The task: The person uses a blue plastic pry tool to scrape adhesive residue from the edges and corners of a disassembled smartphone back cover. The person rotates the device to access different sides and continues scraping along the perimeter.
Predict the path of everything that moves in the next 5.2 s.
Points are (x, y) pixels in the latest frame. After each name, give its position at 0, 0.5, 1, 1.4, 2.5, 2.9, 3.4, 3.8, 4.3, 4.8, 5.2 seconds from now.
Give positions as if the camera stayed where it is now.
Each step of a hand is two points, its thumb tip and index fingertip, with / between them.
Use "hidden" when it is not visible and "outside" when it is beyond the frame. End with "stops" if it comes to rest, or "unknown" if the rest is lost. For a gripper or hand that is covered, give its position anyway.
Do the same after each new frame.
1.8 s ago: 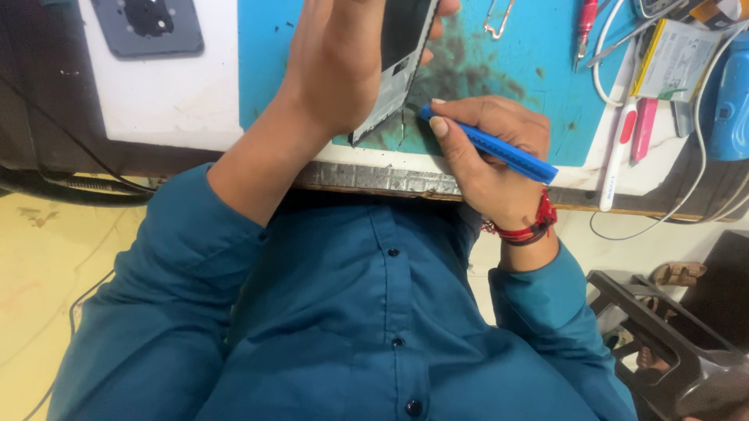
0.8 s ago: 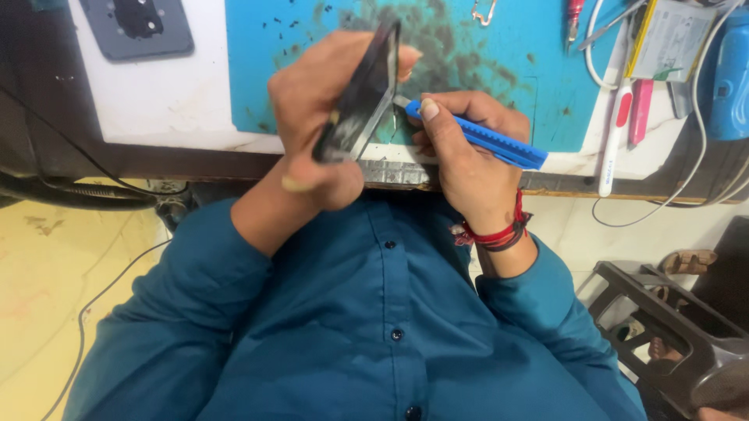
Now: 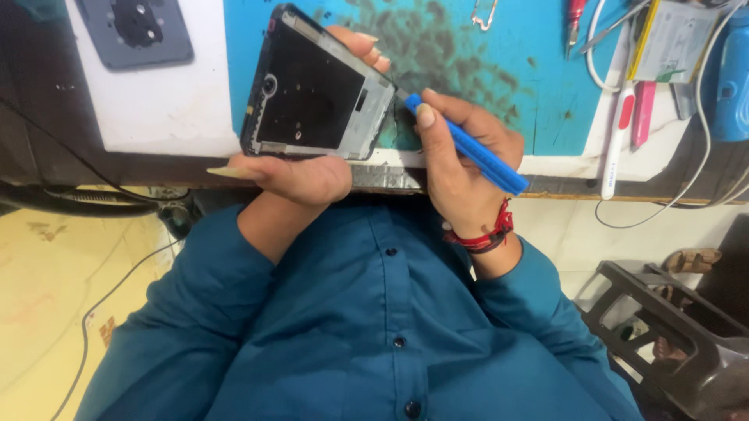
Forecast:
black and silver smartphone frame: (318, 91) (332, 113) (329, 111) (328, 105) (325, 94) (308, 73) (304, 72) (309, 77) (311, 83) stops
blue plastic blade tool: (466, 144) (467, 143) (456, 164) (454, 161) (423, 209) (446, 170) (430, 205) (468, 145) (469, 147) (466, 137) (461, 141)
left hand: (233, 181)/(323, 46) (256, 214)/(349, 60) (257, 212)/(348, 60) (254, 201)/(351, 60) (239, 182)/(346, 49) (214, 135)/(324, 24) (206, 124)/(319, 18) (210, 130)/(334, 32) (229, 166)/(308, 27) (231, 166)/(306, 24) (231, 170)/(317, 30)
right hand: (428, 111)/(430, 95) (423, 107)/(422, 100) (415, 125)/(417, 115) (408, 130)/(411, 119) (390, 175)/(382, 160) (407, 140)/(402, 122) (389, 183)/(383, 168) (409, 133)/(410, 120) (424, 125)/(430, 106) (419, 114)/(424, 94) (413, 119)/(417, 100)

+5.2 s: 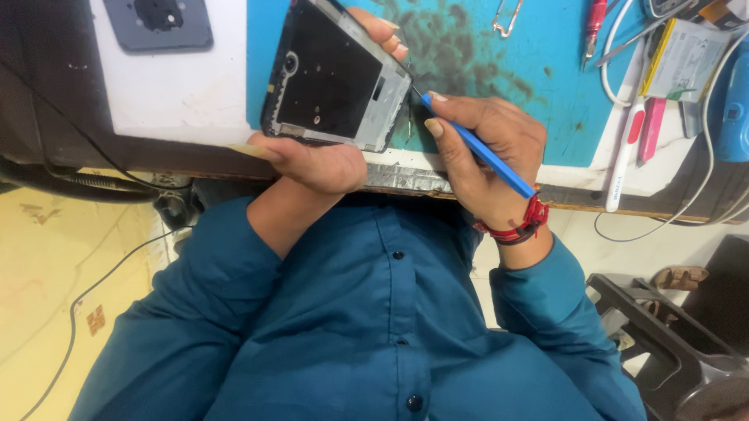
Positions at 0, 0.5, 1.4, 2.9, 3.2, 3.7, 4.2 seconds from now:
black and silver smartphone frame: (336, 80) (337, 80) (332, 78) (336, 85) (335, 84) (336, 85) (313, 61)
blue plastic blade tool: (477, 145) (494, 144) (475, 108) (470, 137) (476, 112) (458, 162) (509, 129)
left hand: (248, 159)/(344, 24) (254, 175)/(345, 30) (255, 194)/(337, 23) (266, 203)/(352, 35) (261, 198)/(353, 39) (268, 207)/(354, 41) (216, 128)/(325, 7)
right hand: (431, 120)/(436, 101) (448, 114)/(454, 95) (432, 79)/(434, 64) (419, 110)/(420, 106) (427, 89)/(429, 77) (404, 139)/(405, 136) (473, 102)/(469, 82)

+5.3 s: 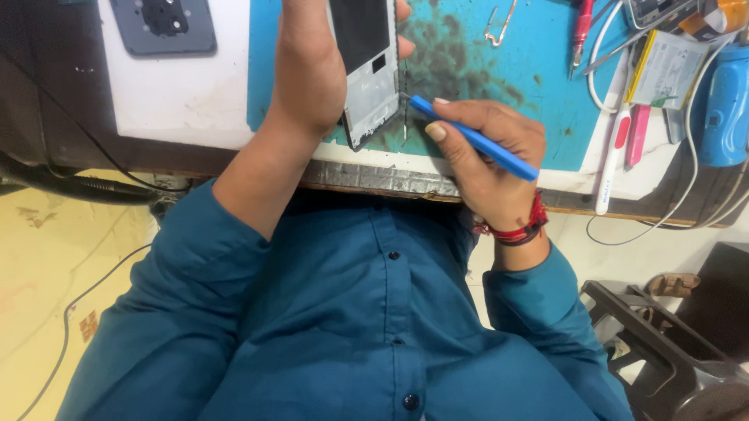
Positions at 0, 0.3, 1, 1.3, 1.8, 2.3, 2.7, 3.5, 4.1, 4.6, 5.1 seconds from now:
black and silver smartphone frame: (364, 41) (359, 53) (361, 47) (361, 48) (359, 52) (332, 56) (391, 151) (451, 130) (442, 116) stops
blue plastic blade tool: (474, 138) (481, 136) (466, 144) (465, 145) (474, 153) (499, 128) (565, 143) (570, 149) (456, 113) (444, 117) (433, 138)
left hand: outside (310, 16)/outside (353, 8)/outside (367, 21)/outside (330, 21)/outside (251, 53)/(343, 8) (426, 209)/(382, 130) (458, 201)/(453, 128) (389, 162)/(369, 77) (391, 159)/(376, 78) (380, 153)/(371, 85)
right hand: (432, 125)/(441, 107) (439, 116)/(438, 111) (433, 122)/(444, 105) (431, 122)/(442, 106) (436, 126)/(442, 120) (475, 104)/(464, 102) (501, 201)/(605, 94) (583, 134)/(571, 128) (416, 87)/(409, 63) (406, 93)/(399, 72) (391, 133)/(379, 111)

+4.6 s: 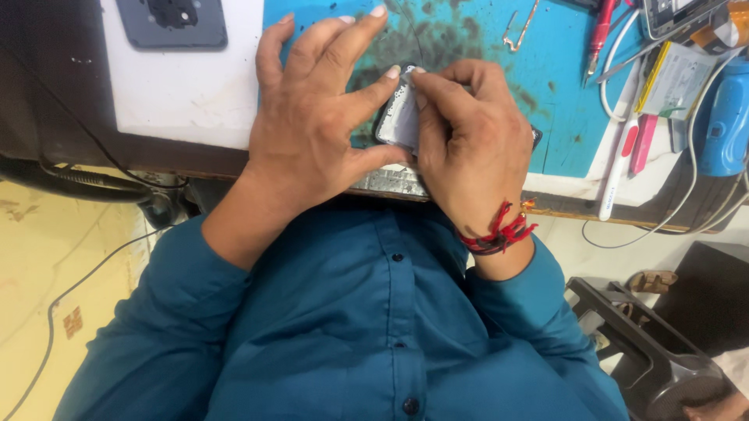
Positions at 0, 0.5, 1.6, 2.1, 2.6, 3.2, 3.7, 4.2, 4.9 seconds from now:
black and silver smartphone frame: (454, 123) (455, 124) (464, 116) (464, 115) (464, 118) (471, 120) (478, 107) stops
blue plastic blade tool: (461, 123) (449, 143) (456, 136) (456, 135) (454, 141) (480, 145) (466, 139) stops
left hand: (402, 163)/(392, 80) (392, 156)/(387, 87) (395, 139)/(383, 86) (401, 132)/(404, 68) (403, 132)/(405, 70) (413, 135)/(446, 29) (396, 145)/(387, 80) (397, 134)/(399, 83) (398, 131)/(398, 84)
right hand: (423, 97)/(418, 76) (406, 137)/(395, 114) (417, 110)/(419, 95) (413, 112)/(415, 95) (407, 115)/(408, 103) (440, 113)/(442, 104) (414, 112)/(415, 99) (410, 107)/(412, 97) (409, 115)/(408, 106)

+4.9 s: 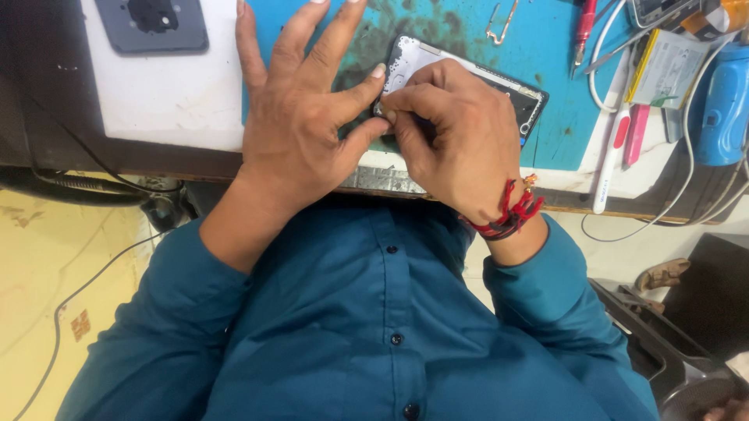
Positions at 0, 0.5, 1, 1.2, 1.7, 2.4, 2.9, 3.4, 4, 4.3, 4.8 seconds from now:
blue plastic blade tool: (447, 130) (444, 132) (446, 133) (447, 132) (448, 137) (450, 135) (450, 134) (449, 129) (450, 137) (452, 133) (460, 116)
right hand: (393, 112)/(391, 103) (390, 106)/(392, 96) (391, 113)/(391, 103) (390, 108)/(392, 96) (395, 115)/(395, 104) (394, 109)/(393, 99) (396, 121)/(384, 111) (400, 130)/(384, 118) (391, 116)/(389, 107) (392, 121)/(386, 114) (412, 130)/(380, 115)

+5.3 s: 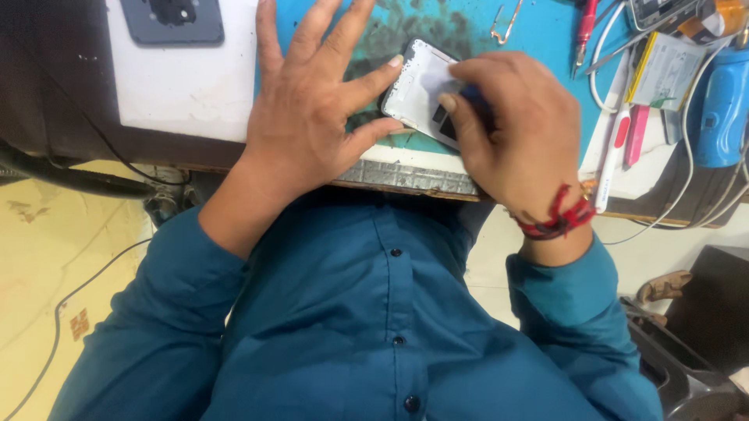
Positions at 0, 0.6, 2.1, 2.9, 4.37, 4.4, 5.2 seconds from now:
black and silver smartphone frame: (462, 111) (470, 111) (419, 155) stops
blue plastic blade tool: (497, 111) (530, 148) (466, 107) (462, 105) (472, 107) stops
left hand: (395, 127)/(391, 71) (389, 141)/(383, 117) (376, 122)/(446, 135) (378, 122)/(440, 131) (378, 122)/(443, 135) stops
right hand: (441, 110)/(455, 75) (446, 150)/(503, 113) (418, 73)/(417, 58) (414, 77)/(410, 55) (419, 77)/(414, 64) (418, 76)/(414, 63) (413, 81)/(405, 71)

